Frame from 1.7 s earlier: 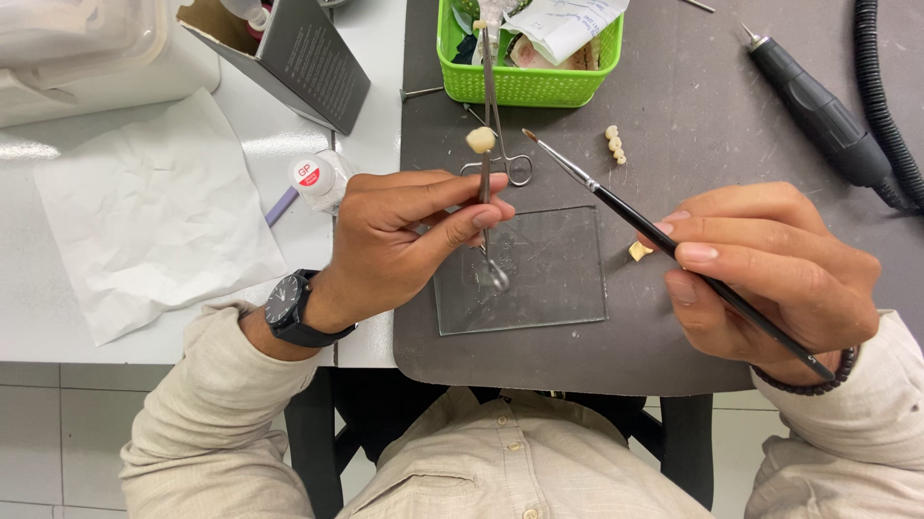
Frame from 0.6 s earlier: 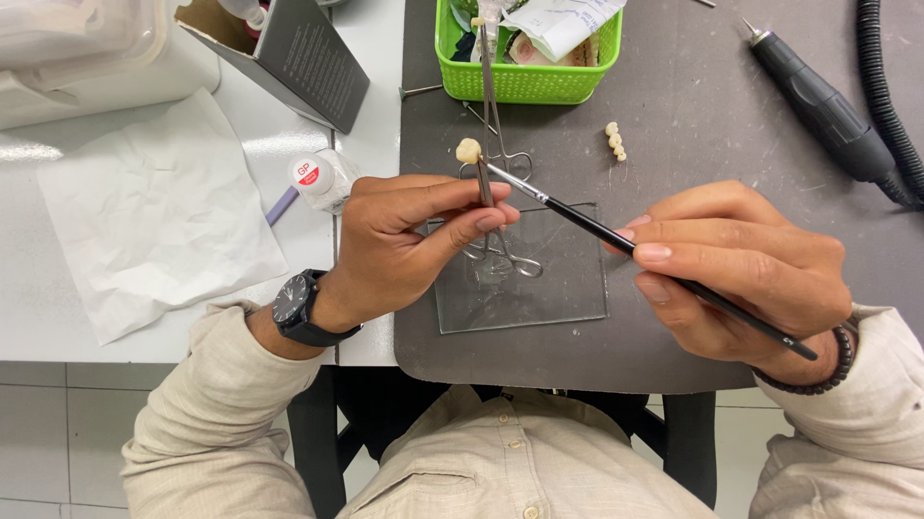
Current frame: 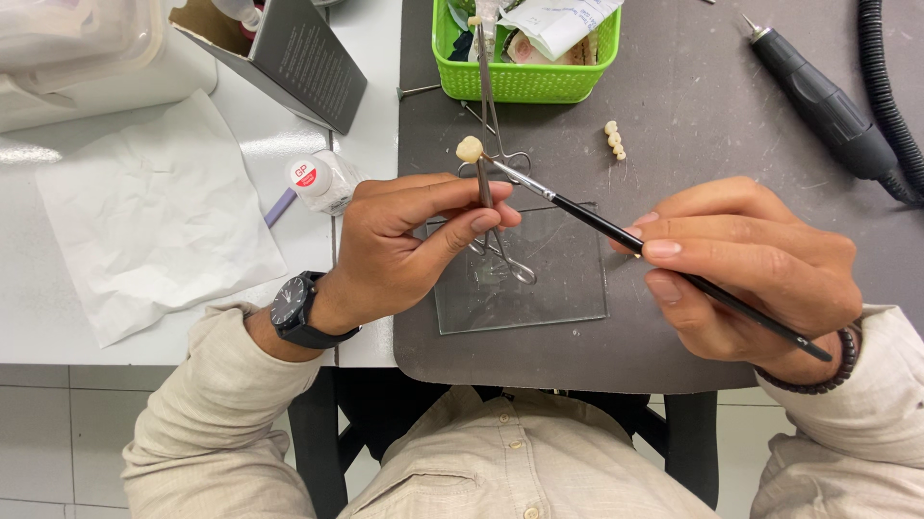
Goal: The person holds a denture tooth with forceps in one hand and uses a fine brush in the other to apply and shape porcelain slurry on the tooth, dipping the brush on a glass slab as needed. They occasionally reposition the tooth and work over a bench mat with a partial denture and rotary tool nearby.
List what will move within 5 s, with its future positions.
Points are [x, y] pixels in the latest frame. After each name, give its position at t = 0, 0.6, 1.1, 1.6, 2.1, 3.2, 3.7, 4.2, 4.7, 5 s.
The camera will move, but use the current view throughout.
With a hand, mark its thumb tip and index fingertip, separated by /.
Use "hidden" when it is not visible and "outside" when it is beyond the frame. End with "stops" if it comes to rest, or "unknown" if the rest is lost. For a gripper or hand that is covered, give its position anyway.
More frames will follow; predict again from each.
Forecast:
steel locking forceps: [488, 211] [487, 213] [487, 213] [486, 214] [483, 211] [464, 212] stops
ivory denture tooth: [469, 148] [470, 154] [470, 154] [469, 156] [473, 143] [496, 123] [499, 123] [499, 128] stops
fine black-handled brush: [654, 255] [653, 263] [654, 269] [651, 268] [671, 273] [673, 258] [676, 251] [693, 260] [682, 259] [685, 256]
left hand: [491, 218]/[505, 190] [489, 222]/[503, 194] [488, 222]/[502, 195] [487, 222]/[501, 195] [481, 218]/[497, 191] [460, 210]/[494, 189] [459, 208]/[496, 187] [461, 211]/[495, 190] stops
right hand: [651, 256]/[656, 240] [649, 267]/[654, 248] [651, 276]/[660, 255] [647, 267]/[652, 251] [672, 278]/[683, 258] [671, 260]/[678, 240] [675, 255]/[682, 237] [689, 264]/[702, 243] stops

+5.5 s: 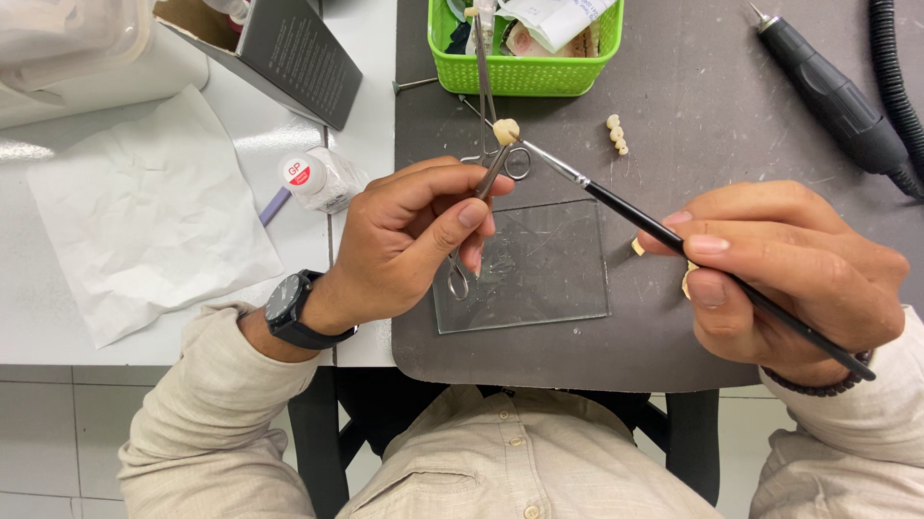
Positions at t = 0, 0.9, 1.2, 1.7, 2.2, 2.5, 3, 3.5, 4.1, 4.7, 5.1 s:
steel locking forceps: [474, 211] [459, 198] [456, 201] [443, 185] [360, 125] [372, 130] [381, 131] [381, 134] [412, 158] [461, 181] [469, 183]
ivory denture tooth: [505, 131] [492, 125] [489, 126] [467, 101] hidden hidden hidden hidden [412, 27] [475, 91] [488, 105]
fine black-handled brush: [690, 254] [678, 250] [676, 253] [708, 242] [643, 190] [624, 196] [614, 206] [613, 210] [728, 223] [689, 227] [674, 226]
left hand: [475, 214]/[502, 185] [462, 206]/[494, 188] [465, 210]/[494, 189] [444, 187]/[484, 165] [338, 97]/[381, 82] [353, 103]/[398, 90] [363, 105]/[405, 92] [370, 109]/[406, 90] [404, 121]/[438, 97] [471, 178]/[479, 139] [479, 187]/[487, 150]
right hand: [684, 260]/[690, 236] [677, 250]/[682, 232] [675, 252]/[679, 235] [700, 252]/[727, 226] [597, 202]/[602, 194] [579, 213]/[588, 204] [569, 226]/[577, 215] [566, 229]/[575, 216] [699, 218]/[753, 200] [676, 239]/[701, 213] [659, 232]/[674, 207]

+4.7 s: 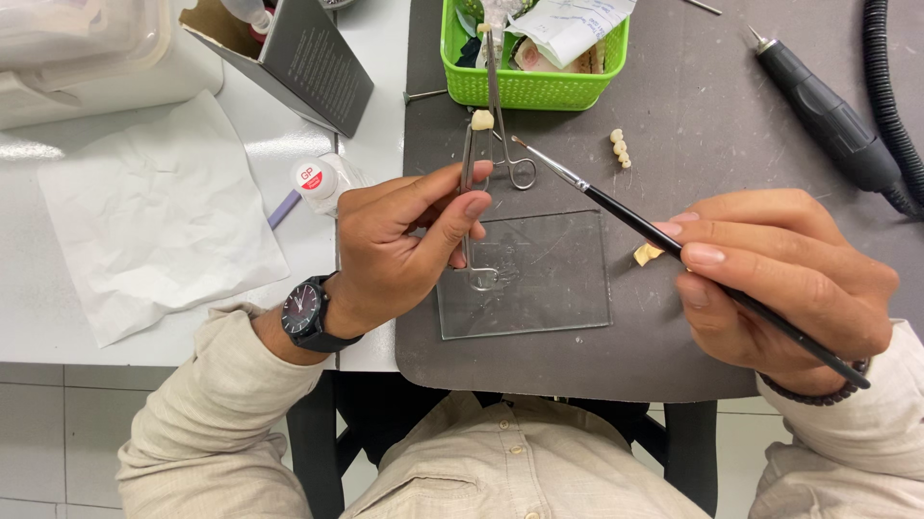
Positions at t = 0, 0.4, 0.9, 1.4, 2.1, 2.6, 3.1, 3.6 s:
steel locking forceps: [466, 205] [474, 208] [464, 215] [463, 236] [462, 237] [454, 231] stops
ivory denture tooth: [482, 120] [495, 133] [485, 132] [497, 145] stops
fine black-handled brush: [689, 259] [674, 258] [692, 263] [677, 269] [685, 277] stops
left hand: [477, 202]/[485, 165] [484, 212]/[492, 176] [471, 206]/[490, 176] [466, 213]/[494, 190] [467, 217]/[495, 193] [457, 210]/[495, 194] stops
right hand: [675, 269]/[701, 247] [660, 262]/[674, 240] [673, 269]/[698, 248] [660, 273]/[679, 255] [666, 278]/[686, 261] [673, 280]/[694, 263] stops

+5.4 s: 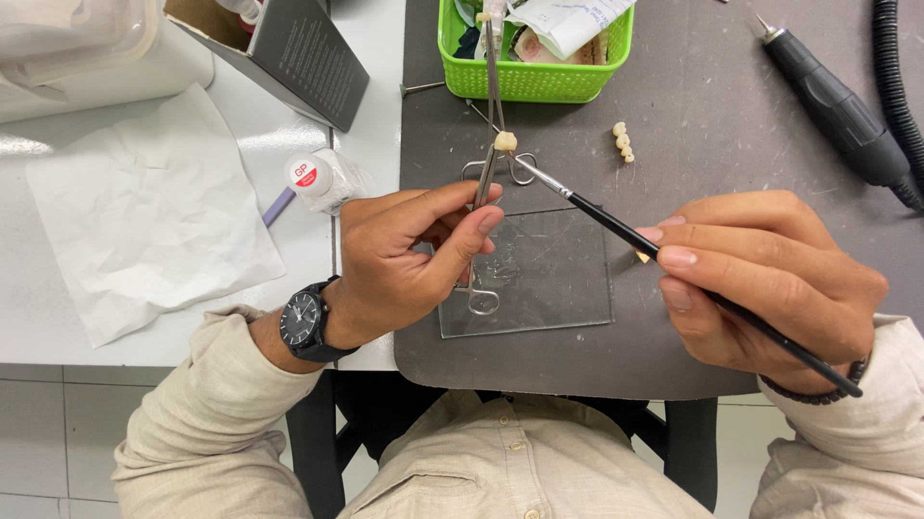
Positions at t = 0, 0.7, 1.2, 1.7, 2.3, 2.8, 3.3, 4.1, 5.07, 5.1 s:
steel locking forceps: [478, 216] [450, 227] [456, 240] [457, 242] [457, 242] [455, 242] [465, 236] [477, 249] [462, 251] [462, 251]
ivory denture tooth: [505, 141] [490, 120] [495, 133] [498, 135] [496, 137] [496, 137] [484, 130] [502, 150] stops
fine black-handled brush: [681, 271] [717, 262] [678, 255] [676, 257] [677, 260] [686, 277] [704, 261] [683, 269] [710, 277] [721, 275]
left hand: [490, 216]/[495, 188] [473, 211]/[490, 189] [470, 203]/[511, 204] [473, 206]/[514, 206] [471, 209]/[513, 209] [466, 208]/[508, 209] [470, 204]/[512, 211] [485, 221]/[523, 236] [465, 206]/[512, 238] [464, 204]/[510, 236]
right hand: [664, 263]/[678, 250] [703, 264]/[740, 247] [663, 257]/[678, 238] [656, 257]/[668, 235] [660, 259]/[670, 237] [670, 266]/[681, 253] [687, 257]/[709, 243] [664, 265]/[676, 246] [683, 275]/[710, 256] [695, 273]/[721, 252]

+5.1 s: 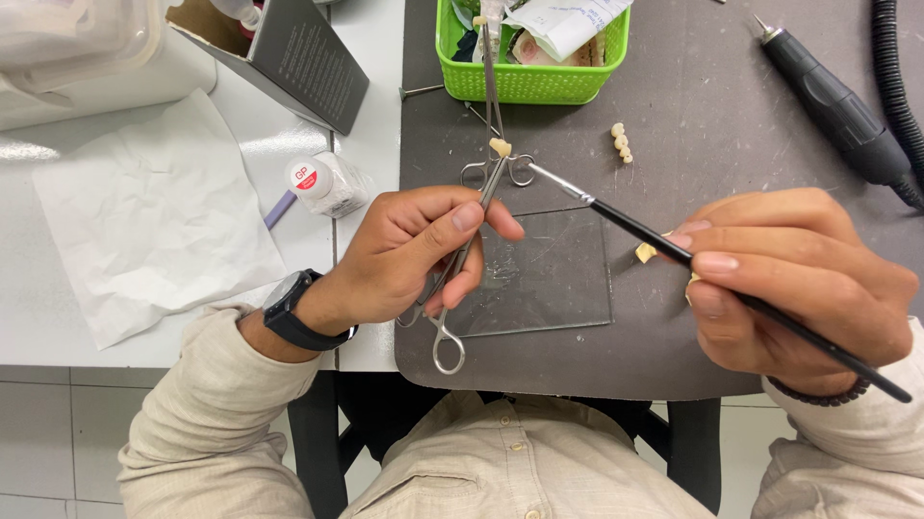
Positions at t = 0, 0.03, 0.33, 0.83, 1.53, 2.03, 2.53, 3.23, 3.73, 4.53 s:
steel locking forceps: [462, 251] [462, 251] [432, 235] [410, 186] [412, 179] [415, 169] [435, 162] [453, 199] [453, 200] [460, 201]
ivory denture tooth: [500, 147] [500, 146] [473, 121] [425, 69] [429, 64] [427, 55] [451, 87] [488, 121] [487, 122] [493, 126]
fine black-handled brush: [710, 274] [722, 272] [725, 212] [658, 207] [634, 216] [652, 206] [733, 210] [662, 239] [661, 243] [669, 246]
left hand: [465, 205]/[512, 237] [464, 203]/[510, 236] [445, 182]/[490, 209] [416, 145]/[467, 141] [420, 142]/[469, 133] [420, 134]/[467, 121] [452, 152]/[471, 104] [478, 191]/[497, 141] [477, 189]/[495, 144] [481, 197]/[501, 152]
right hand: [684, 273]/[710, 253] [696, 271]/[721, 249] [747, 208]/[750, 193] [616, 207]/[619, 210] [592, 219]/[599, 220] [622, 203]/[622, 210] [739, 228]/[760, 203] [653, 256]/[668, 229] [653, 254]/[667, 231] [658, 250]/[674, 230]

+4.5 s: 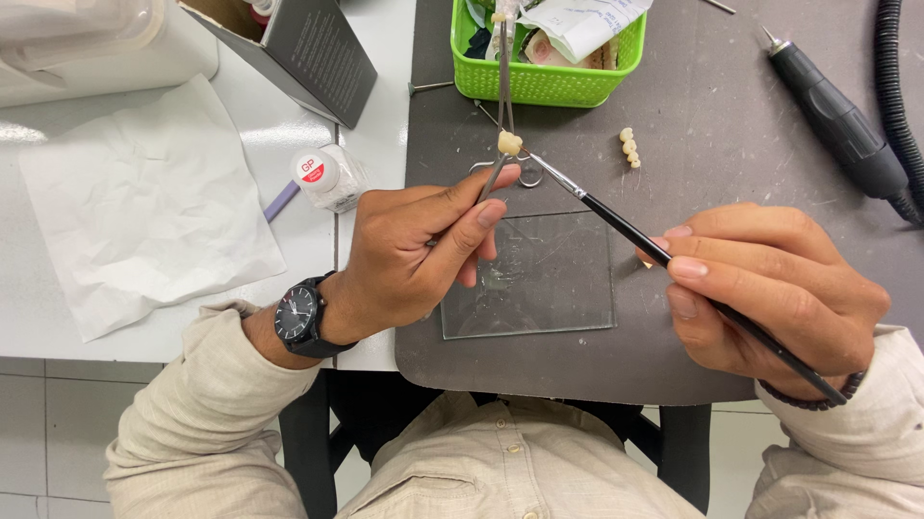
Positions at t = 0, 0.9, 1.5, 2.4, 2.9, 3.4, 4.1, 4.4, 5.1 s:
steel locking forceps: [472, 216] [477, 222] [471, 224] outside outside outside outside outside outside
ivory denture tooth: [510, 143] [517, 152] [510, 143] [594, 487] [496, 488] [521, 449] [500, 432] [506, 434] [509, 439]
fine black-handled brush: [681, 272] [683, 274] [701, 275] outside outside [603, 497] outside [640, 490] [597, 443]
left hand: [494, 213]/[515, 169] [498, 219]/[521, 179] [493, 213]/[520, 177] outside outside outside outside outside outside
right hand: [668, 275]/[688, 258] [675, 278]/[696, 261] [690, 276]/[723, 262] outside [718, 496]/[735, 490] [588, 459]/[594, 471] [679, 458]/[711, 466] [618, 435]/[626, 440] [607, 423]/[595, 425]

